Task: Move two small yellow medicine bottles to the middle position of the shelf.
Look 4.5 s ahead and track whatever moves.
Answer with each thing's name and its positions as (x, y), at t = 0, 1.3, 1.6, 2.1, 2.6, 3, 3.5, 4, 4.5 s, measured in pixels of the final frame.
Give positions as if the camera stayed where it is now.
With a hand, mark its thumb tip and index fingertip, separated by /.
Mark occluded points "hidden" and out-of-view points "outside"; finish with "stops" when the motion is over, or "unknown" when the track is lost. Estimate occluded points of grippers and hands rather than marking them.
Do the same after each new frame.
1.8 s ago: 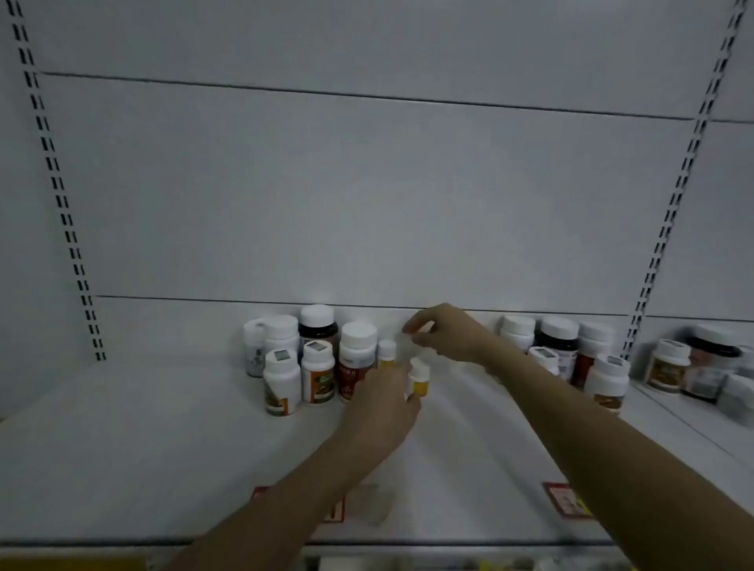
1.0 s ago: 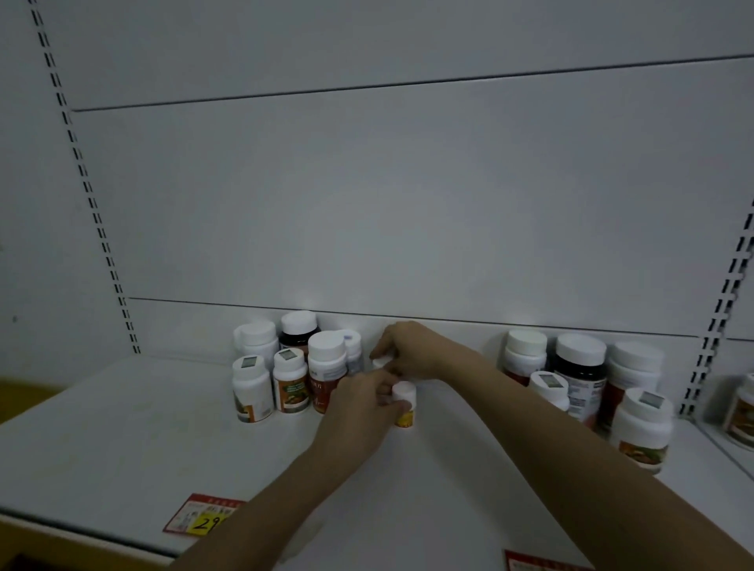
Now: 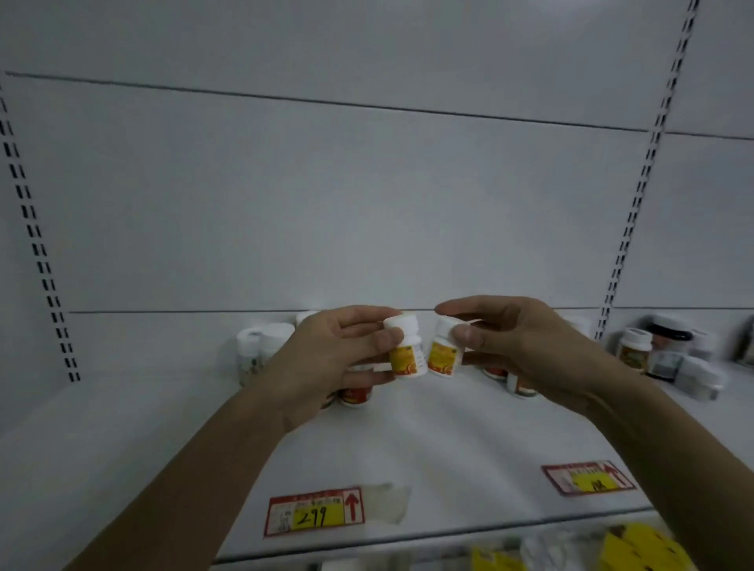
small yellow-label medicine bottle: (405, 345) hidden hidden outside outside outside outside outside outside
small yellow-label medicine bottle: (447, 346) hidden hidden outside outside outside outside outside outside

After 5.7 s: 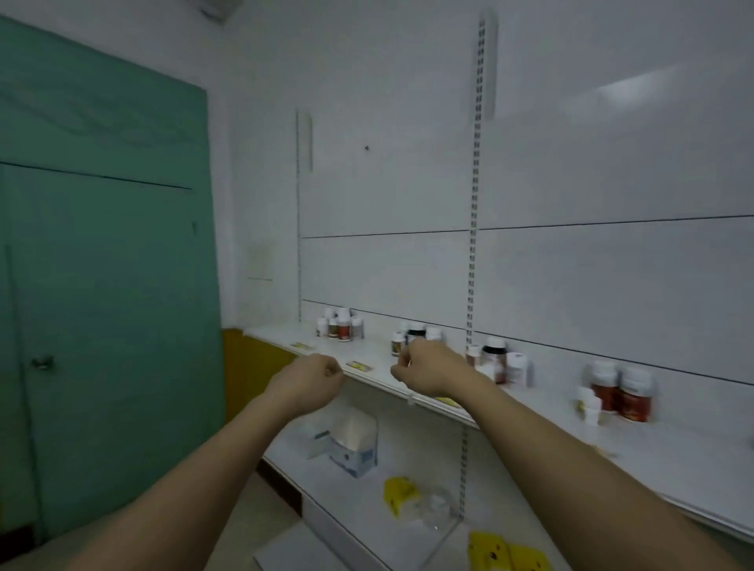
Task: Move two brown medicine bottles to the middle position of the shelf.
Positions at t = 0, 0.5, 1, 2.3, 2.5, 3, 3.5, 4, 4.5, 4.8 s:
brown-label medicine bottle: (322, 327) (322, 327) (322, 327) (322, 327) (322, 327) (317, 328) (312, 327) (314, 328) (292, 289) (285, 294)
brown-label medicine bottle: (333, 328) (333, 328) (333, 328) (333, 328) (333, 327) (324, 330) (321, 329) (323, 330) (304, 290) (296, 297)
left hand: (344, 372)/(342, 376) (234, 346)/(234, 350) (256, 330)/(255, 335) (309, 315)/(314, 310) (318, 318)/(324, 311) (313, 320)/(320, 314) (311, 320)/(313, 315) (311, 321)/(315, 317) (288, 279)/(293, 278) (281, 282)/(287, 282)
right hand: (393, 368)/(406, 384) (262, 346)/(270, 354) (270, 336)/(277, 344) (326, 315)/(330, 313) (327, 318)/(332, 312) (318, 318)/(323, 314) (312, 318)/(320, 316) (316, 320)/(321, 318) (297, 278)/(302, 280) (288, 283)/(293, 285)

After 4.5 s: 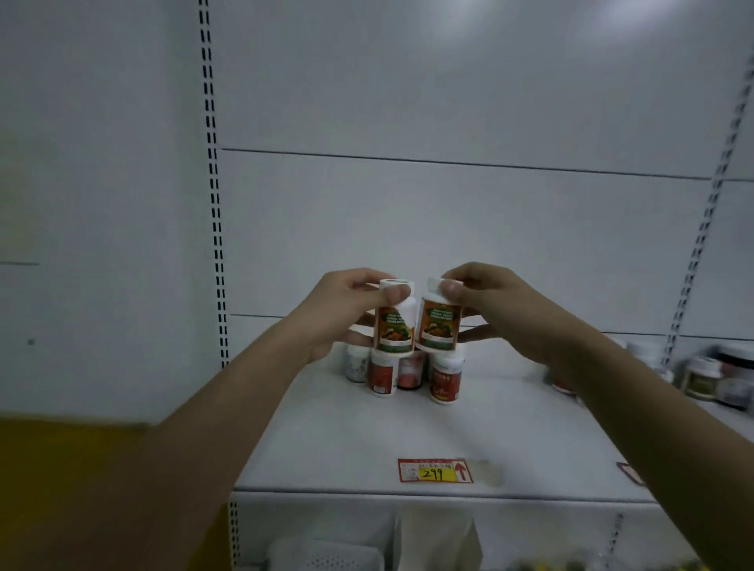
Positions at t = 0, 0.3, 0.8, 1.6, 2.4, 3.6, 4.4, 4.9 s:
brown-label medicine bottle: (396, 318) (480, 357) outside outside outside outside outside outside
brown-label medicine bottle: (439, 316) (546, 361) outside outside outside outside outside outside
left hand: (406, 289)/(406, 283) (492, 316)/(489, 309) outside outside outside outside outside outside
right hand: (444, 283)/(438, 285) (550, 318)/(535, 318) outside outside outside outside outside outside

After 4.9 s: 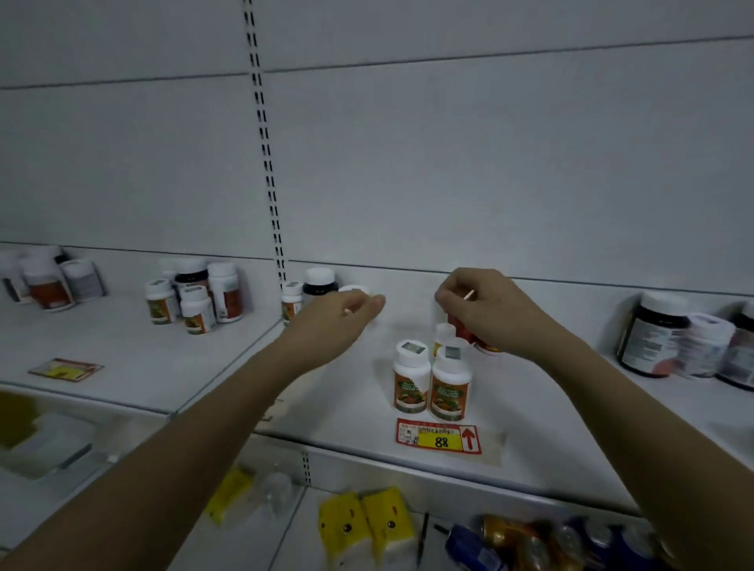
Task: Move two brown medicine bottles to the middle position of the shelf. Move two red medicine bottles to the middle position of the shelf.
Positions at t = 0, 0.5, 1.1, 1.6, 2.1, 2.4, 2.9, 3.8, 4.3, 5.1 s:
red-label medicine bottle: (12, 278) (12, 278) (12, 278) (12, 278) (12, 278) (12, 278) (13, 275) outside (4, 284) (4, 283)
red-label medicine bottle: (47, 284) (47, 284) (47, 284) (47, 284) (47, 284) (47, 284) (47, 284) (29, 286) (30, 286) (37, 288)
left hand: (380, 295)/(380, 313) (175, 298)/(172, 309) outside outside outside outside outside/(8, 240) outside outside outside
right hand: (438, 288)/(436, 299) (202, 272)/(214, 286) outside outside outside (5, 225)/(11, 233) (23, 236)/(22, 237) (9, 265)/(8, 254) (2, 266)/(11, 253) (5, 274)/(23, 259)

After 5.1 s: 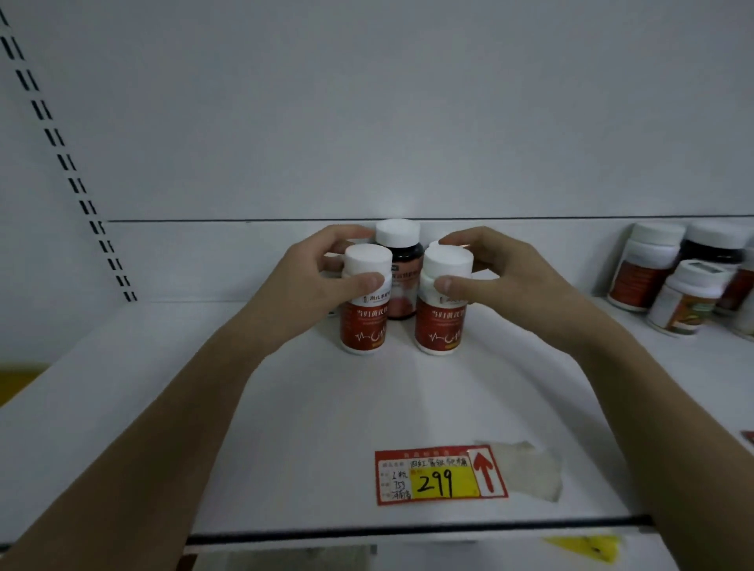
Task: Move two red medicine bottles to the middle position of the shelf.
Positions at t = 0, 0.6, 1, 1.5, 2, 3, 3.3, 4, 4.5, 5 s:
red-label medicine bottle: (366, 299) (609, 225) outside outside outside outside outside outside outside outside
red-label medicine bottle: (443, 300) outside outside outside outside outside outside outside outside outside
left hand: (380, 276)/(376, 231) (634, 171)/(632, 129) outside outside outside outside outside outside outside outside
right hand: (437, 282)/(439, 249) outside outside outside outside outside outside outside outside outside

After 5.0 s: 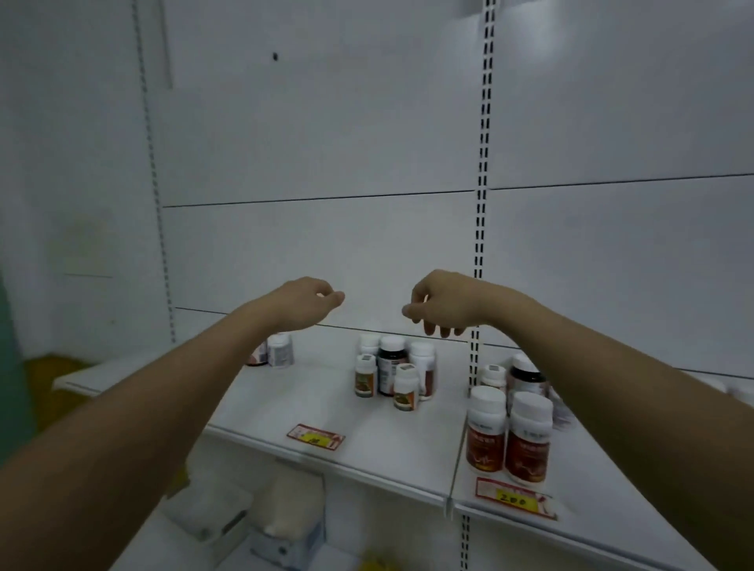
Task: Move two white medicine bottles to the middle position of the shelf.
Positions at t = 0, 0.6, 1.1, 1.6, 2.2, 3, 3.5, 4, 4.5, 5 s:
white medicine bottle: (232, 341) (232, 341) (232, 341) (232, 341) (230, 345) (225, 349) (231, 352) (177, 328) (150, 323) (214, 322)
white medicine bottle: (280, 350) (280, 350) (280, 350) (280, 350) (280, 349) (278, 353) (274, 353) (229, 335) (205, 343) (268, 340)
left hand: (343, 292)/(334, 300) (176, 337)/(182, 340) (164, 351)/(172, 351) (207, 337)/(213, 336) (230, 340)/(236, 328) (218, 344)/(227, 331) (225, 355)/(232, 338) (168, 322)/(177, 311) (138, 311)/(160, 296) (203, 306)/(226, 290)
right hand: (404, 307)/(418, 322) (232, 325)/(249, 336) (212, 340)/(228, 347) (273, 330)/(273, 333) (266, 340)/(280, 333) (266, 339)/(274, 334) (260, 343)/(268, 337) (206, 318)/(225, 317) (174, 315)/(201, 317) (231, 306)/(266, 306)

